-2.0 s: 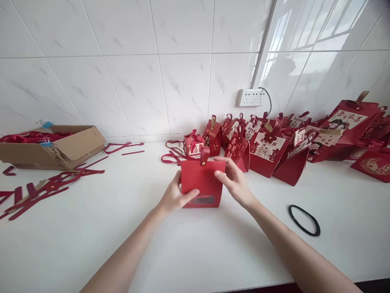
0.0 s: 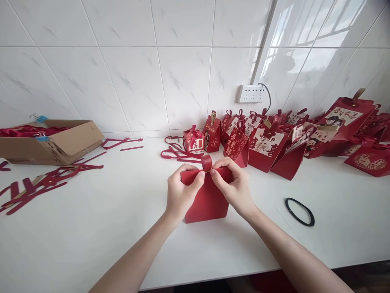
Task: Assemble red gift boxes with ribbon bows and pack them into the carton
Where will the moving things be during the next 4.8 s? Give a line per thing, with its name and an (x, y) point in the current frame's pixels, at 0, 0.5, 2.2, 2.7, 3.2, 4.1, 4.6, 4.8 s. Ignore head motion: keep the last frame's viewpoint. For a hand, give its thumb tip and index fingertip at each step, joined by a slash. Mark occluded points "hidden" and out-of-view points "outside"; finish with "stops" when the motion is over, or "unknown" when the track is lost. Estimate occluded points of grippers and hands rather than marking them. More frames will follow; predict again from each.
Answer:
left hand: (203, 171)/(201, 175) (204, 172)/(200, 168) (208, 174)/(203, 177) (208, 174)/(203, 179) (207, 178)/(203, 178) (205, 179)/(203, 178) (204, 175)/(201, 176) (202, 173)/(200, 176)

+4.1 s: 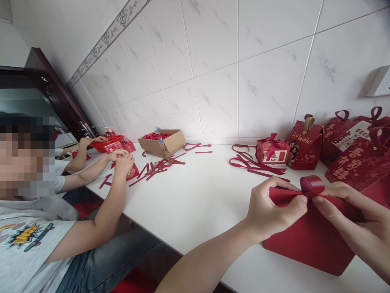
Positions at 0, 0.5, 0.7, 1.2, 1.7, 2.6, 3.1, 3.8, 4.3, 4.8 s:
red gift box with window and strap loop: (312, 230) (305, 223) (305, 224) (306, 226) (306, 226) (306, 231) (297, 241) outside hidden hidden
left hand: (305, 198)/(300, 196) (303, 192)/(296, 192) (299, 189)/(294, 192) (298, 189)/(297, 192) (300, 190)/(298, 194) (293, 209)/(281, 199) (290, 290)/(277, 217) outside/(339, 258) unknown
right hand: (311, 198)/(313, 197) (314, 192)/(311, 198) (315, 193)/(311, 197) (316, 193)/(311, 197) (316, 195)/(308, 194) (328, 198)/(313, 197) (325, 218)/(318, 190) outside unknown

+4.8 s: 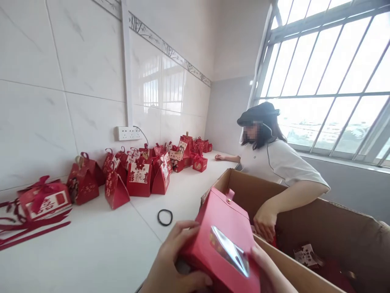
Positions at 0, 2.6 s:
red gift box with window and strap loop: (224, 243) (288, 240)
left hand: (208, 276)/(204, 231) (217, 221)/(223, 214)

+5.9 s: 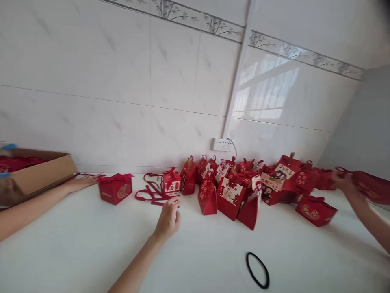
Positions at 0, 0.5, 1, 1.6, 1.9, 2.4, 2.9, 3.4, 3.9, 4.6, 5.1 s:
red gift box with ribbon bow: (115, 189) (110, 189) (131, 204) (155, 240) (164, 228) (162, 230) (163, 231) stops
left hand: (175, 212)/(180, 204) (120, 190)/(98, 190) (136, 208)/(125, 193) (150, 238)/(160, 223) (156, 215)/(157, 210) (160, 217)/(151, 226) (160, 220)/(151, 233) (164, 208)/(158, 214) (164, 208)/(158, 217) (159, 209)/(154, 222) (158, 208)/(157, 221)

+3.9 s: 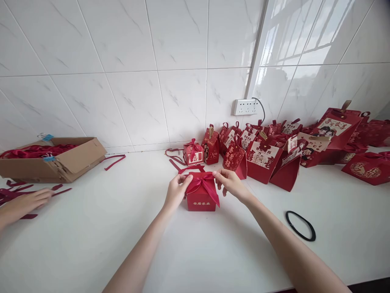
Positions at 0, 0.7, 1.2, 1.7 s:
left hand: (193, 175)/(188, 183) (189, 175)/(186, 188) (187, 174)/(188, 186) (195, 188)/(194, 175)
right hand: (211, 172)/(216, 180) (213, 180)/(220, 186) (220, 172)/(221, 183) (214, 190)/(203, 173)

